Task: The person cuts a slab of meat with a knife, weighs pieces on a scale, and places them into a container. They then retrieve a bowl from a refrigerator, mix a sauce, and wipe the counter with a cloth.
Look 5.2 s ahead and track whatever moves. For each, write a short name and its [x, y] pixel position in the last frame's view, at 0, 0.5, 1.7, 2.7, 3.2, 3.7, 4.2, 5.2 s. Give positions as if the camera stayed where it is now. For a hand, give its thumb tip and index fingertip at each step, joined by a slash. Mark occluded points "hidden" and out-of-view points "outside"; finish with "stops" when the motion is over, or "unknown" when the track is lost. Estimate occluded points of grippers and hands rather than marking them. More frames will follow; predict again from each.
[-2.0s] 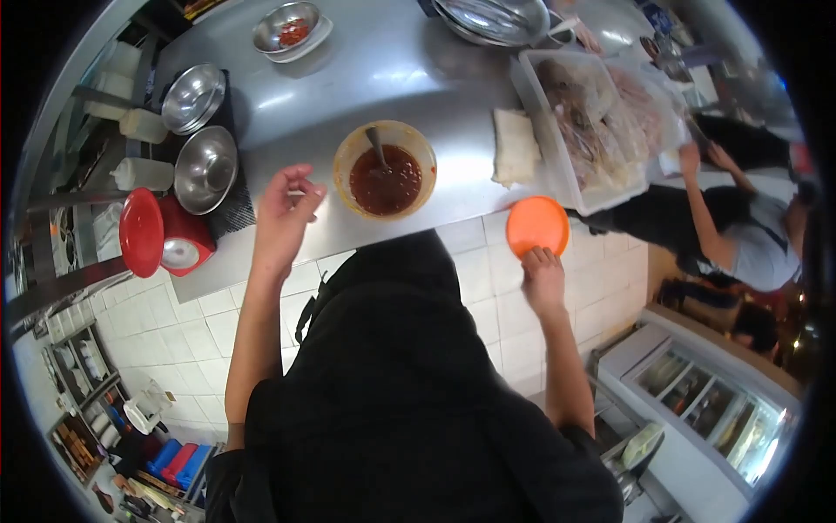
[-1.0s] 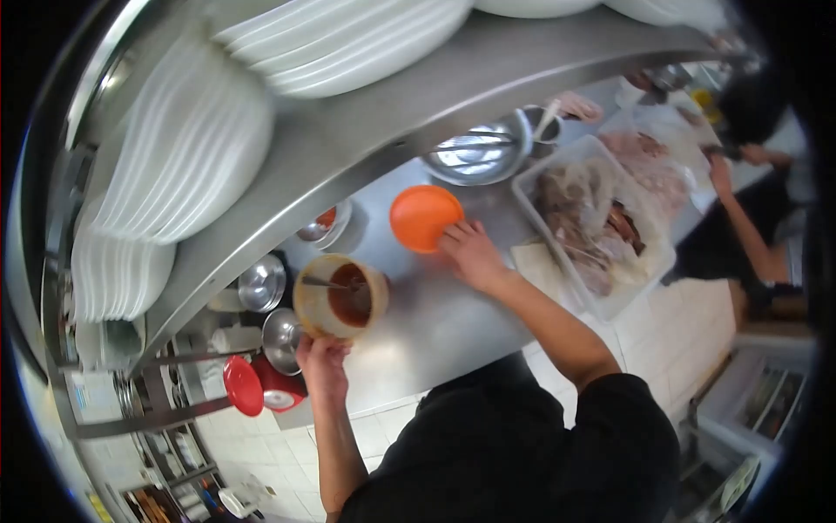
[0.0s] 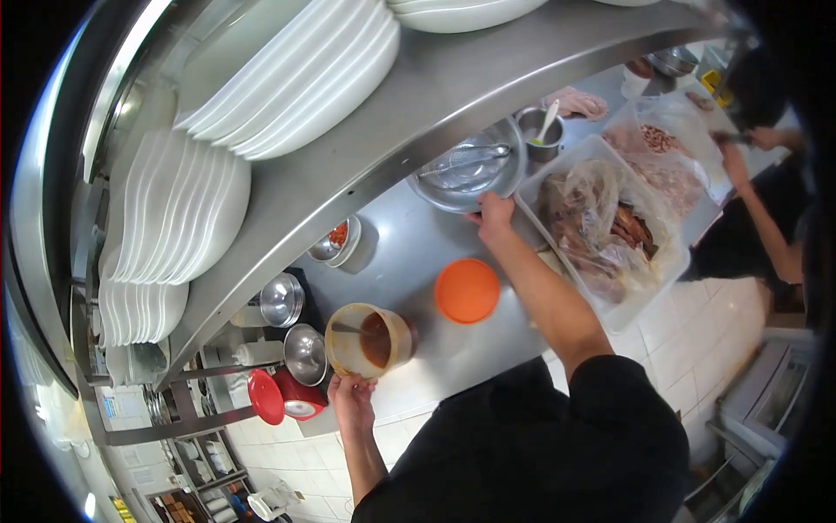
plastic tub of red sauce with spoon: [368, 340] [332, 386] [335, 338] [481, 132] [474, 127] stops
large steel bowl with tongs: [468, 166] [378, 282] [395, 288] [395, 288] [395, 288] [369, 295] [452, 200] [462, 201]
left hand: [354, 375]/[351, 368] [320, 417]/[319, 409] [305, 383]/[302, 366] [451, 129]/[450, 132] [427, 155]/[428, 158] [337, 317]/[334, 310] [421, 243]/[415, 240] [511, 412]/[526, 394]
right hand: [478, 197]/[488, 182] [425, 274]/[432, 259] [480, 207]/[488, 200] [529, 296]/[525, 278] [529, 295]/[526, 278] [527, 295]/[522, 278] [528, 294]/[522, 278] [631, 419]/[636, 411]

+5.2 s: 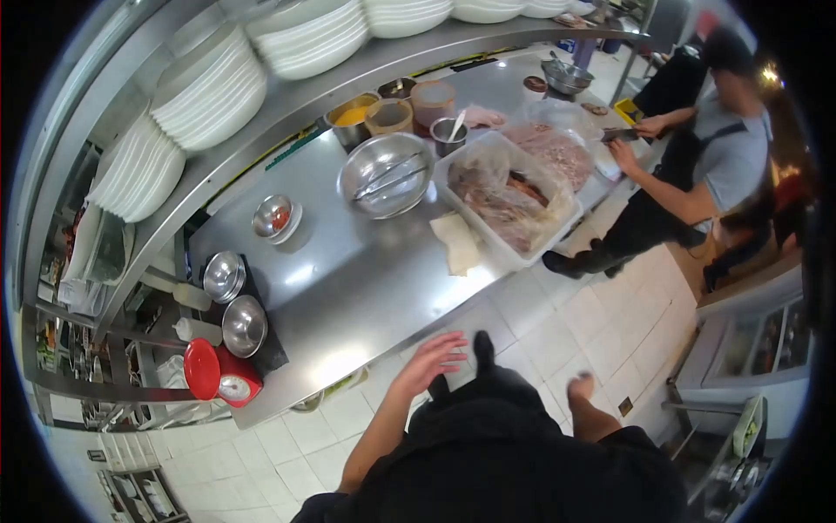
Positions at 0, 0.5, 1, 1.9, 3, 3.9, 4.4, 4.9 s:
left hand: [445, 343]/[456, 332] [566, 299]/[561, 296] [546, 316]/[545, 320] [642, 328]/[636, 333] [610, 154]/[599, 151] [533, 38]/[530, 40] [565, 48]/[565, 49] [581, 30]/[582, 30]
right hand: [574, 380]/[578, 373] [620, 396]/[632, 383] [689, 357]/[698, 347] [728, 270]/[727, 271] [641, 133]/[642, 141] [627, 110]/[628, 117] [612, 49]/[612, 53] [633, 86]/[633, 88]

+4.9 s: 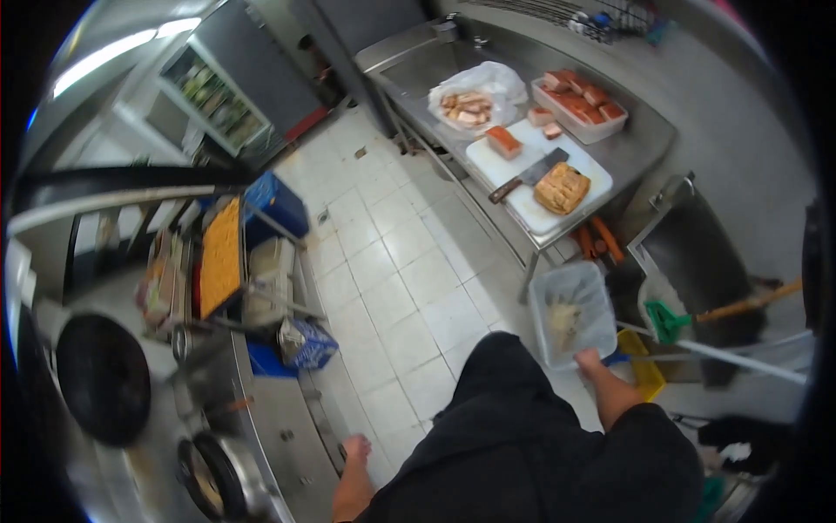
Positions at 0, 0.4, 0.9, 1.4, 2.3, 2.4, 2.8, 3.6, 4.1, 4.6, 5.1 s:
block of pork belly with reddish skin: [503, 141] [503, 141] [508, 147] [502, 120] hidden hidden hidden hidden hidden outside [501, 152]
left hand: [360, 435]/[362, 435] [436, 215]/[433, 202] [495, 146]/[512, 139] [498, 109]/[512, 126] unknown
right hand: [572, 355]/[572, 356] [495, 189]/[500, 182] [497, 188]/[510, 175] [508, 181]/[531, 177] [521, 200]/[526, 203] [522, 198]/[529, 200] [517, 194]/[526, 200] [515, 189]/[525, 197] [515, 191]/[526, 198] [515, 185]/[525, 191] [516, 183]/[526, 184]

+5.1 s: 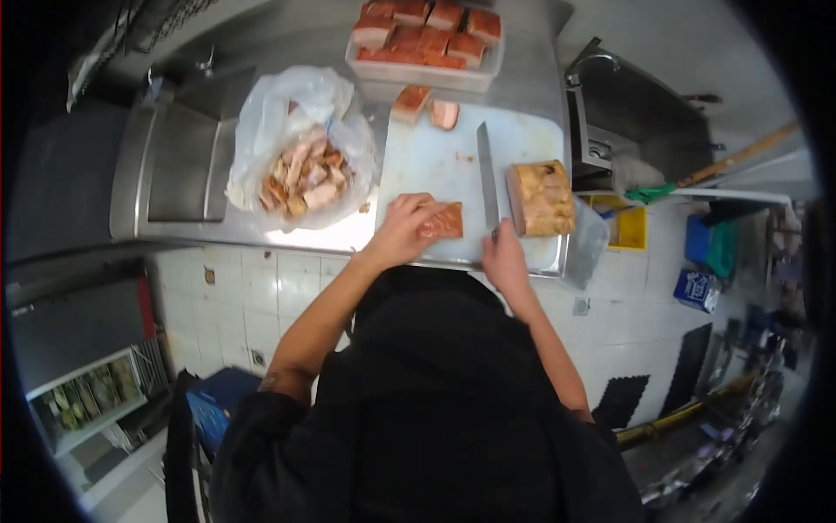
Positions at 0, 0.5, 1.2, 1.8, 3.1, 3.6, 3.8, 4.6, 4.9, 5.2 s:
cleaver with dark handle: [487, 180] [484, 184] [481, 199] [469, 221] [467, 223] [467, 224] [466, 223] [467, 222] [472, 227] [480, 238]
left hand: [436, 237]/[443, 200] [427, 231]/[411, 200] [440, 236]/[419, 206] [438, 233]/[426, 212] stops
right hand: [487, 238]/[499, 230] [487, 241]/[498, 234] [489, 260]/[500, 251] [488, 290]/[498, 272] [482, 291]/[493, 271] [482, 291]/[493, 269] [482, 291]/[493, 268] [482, 292]/[492, 270] [488, 298]/[499, 277] [499, 300]/[509, 289]

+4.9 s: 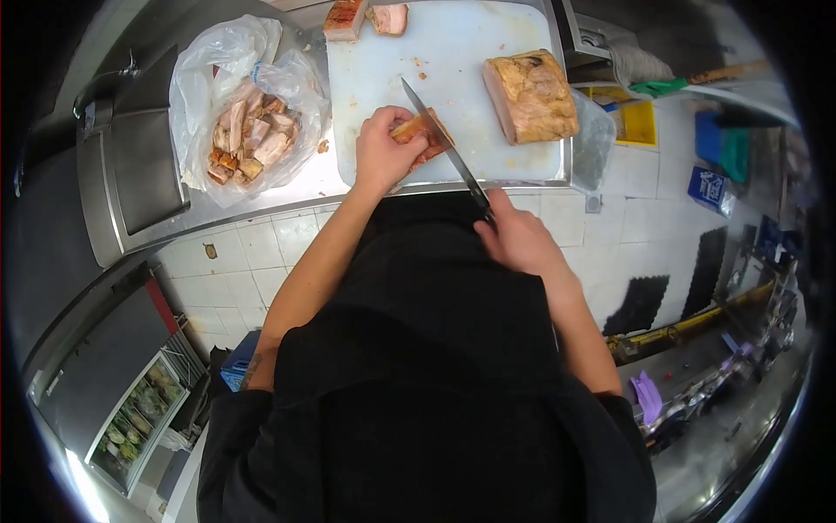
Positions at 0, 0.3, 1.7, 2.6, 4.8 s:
cleaver with dark handle: [447, 145] [457, 159] [467, 83] [464, 90] [466, 91]
left hand: [420, 137]/[409, 125] [420, 135]/[411, 124] [408, 153]/[392, 116] unknown
right hand: [482, 228]/[491, 201] [493, 233]/[504, 218] [487, 157]/[502, 147] [474, 160]/[488, 151] [479, 179]/[491, 167]

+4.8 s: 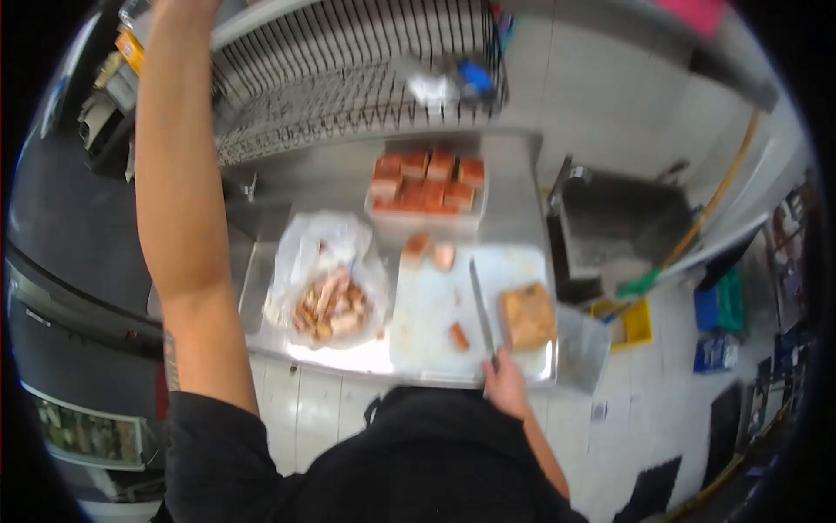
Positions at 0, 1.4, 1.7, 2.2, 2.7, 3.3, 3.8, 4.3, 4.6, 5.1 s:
cleaver with dark handle: [482, 311] [454, 345] [455, 345] [453, 340] [453, 345] [422, 315] [482, 314] [476, 321] stops
block of pork belly with reddish skin: hidden [429, 346] [421, 344] [418, 332] [415, 335] [414, 333] [396, 300] hidden hidden hidden
right hand: [483, 369]/[492, 363] [474, 393]/[478, 378] [474, 393]/[479, 382] [471, 389]/[478, 380] [476, 394]/[481, 383] [443, 361]/[447, 352] [489, 366]/[497, 357] [485, 373]/[494, 364] stops

